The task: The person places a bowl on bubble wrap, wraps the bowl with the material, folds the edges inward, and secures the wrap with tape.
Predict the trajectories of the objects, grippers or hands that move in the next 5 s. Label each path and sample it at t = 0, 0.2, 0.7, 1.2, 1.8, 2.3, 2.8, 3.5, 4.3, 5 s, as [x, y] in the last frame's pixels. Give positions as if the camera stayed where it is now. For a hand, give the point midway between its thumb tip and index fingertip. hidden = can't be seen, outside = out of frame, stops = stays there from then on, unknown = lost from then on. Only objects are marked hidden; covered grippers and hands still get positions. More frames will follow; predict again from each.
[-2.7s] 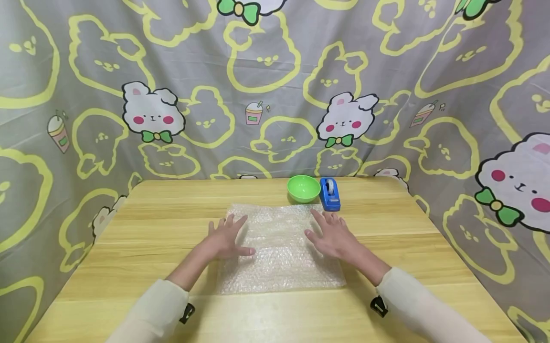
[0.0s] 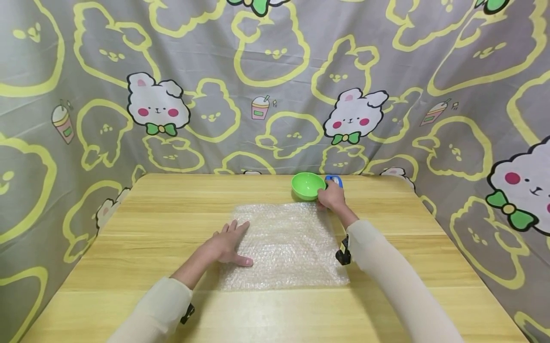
green plastic bowl: [308, 186] [308, 186] [306, 181] [290, 201] [284, 225] stops
right hand: [326, 184] [326, 184] [325, 181] [308, 197] [300, 218] [298, 217] [288, 223] stops

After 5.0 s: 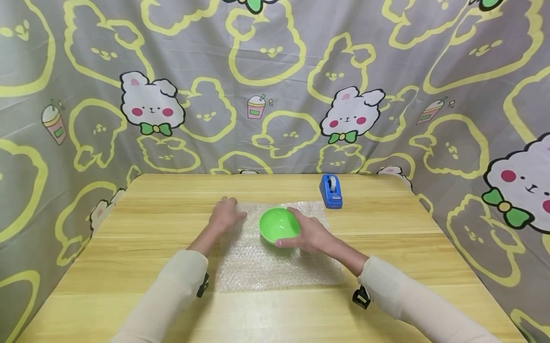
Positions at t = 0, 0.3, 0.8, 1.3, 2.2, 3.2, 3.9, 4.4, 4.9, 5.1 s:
left hand: [239, 209] [245, 205] [263, 204] [273, 210] [273, 225] stops

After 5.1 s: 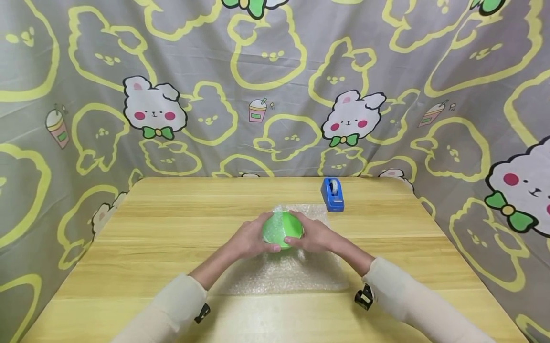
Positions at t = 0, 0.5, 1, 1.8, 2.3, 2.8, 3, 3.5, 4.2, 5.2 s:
right hand: [288, 227] [288, 227] [293, 219] [319, 210] [318, 209] [311, 213] [309, 214] [294, 209] [291, 214] [290, 217]

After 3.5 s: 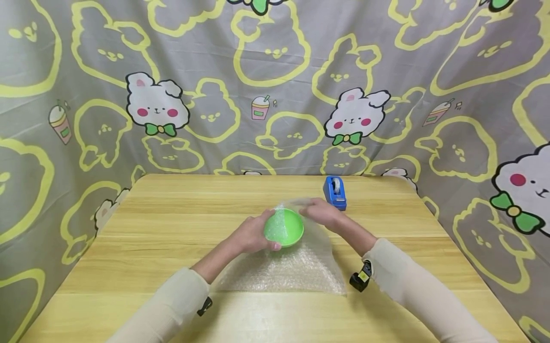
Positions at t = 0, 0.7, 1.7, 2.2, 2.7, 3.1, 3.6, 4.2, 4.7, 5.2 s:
right hand: [297, 208] [293, 213] [292, 216] [293, 216] [296, 219] [294, 223] [290, 216] [289, 215] stops

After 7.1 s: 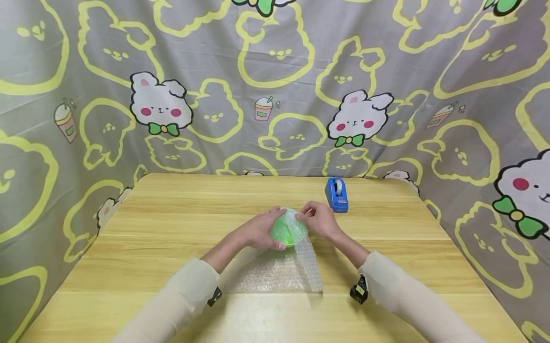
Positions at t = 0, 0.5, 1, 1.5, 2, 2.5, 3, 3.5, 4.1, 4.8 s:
clear bubble wrap sheet: [282, 255] [281, 255] [281, 255] [282, 255] [278, 254] [273, 252] stops
right hand: [299, 217] [312, 224] [313, 249] [314, 258] [311, 247] [305, 233] [301, 225] [299, 222] [300, 223] [295, 221]

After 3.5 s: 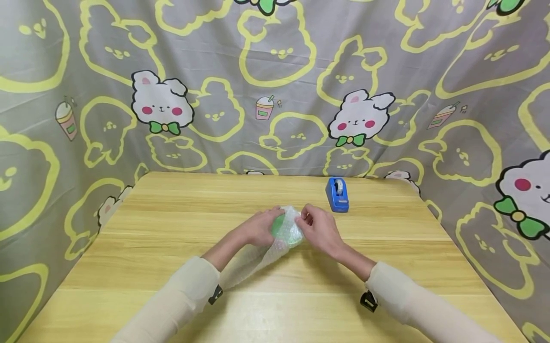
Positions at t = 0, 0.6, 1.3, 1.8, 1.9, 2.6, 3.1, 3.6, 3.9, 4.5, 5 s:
left hand: [278, 226] [280, 224] [281, 228] [279, 226] [279, 226] [290, 224] [288, 226] [284, 222] [274, 222] [254, 232] [247, 243]

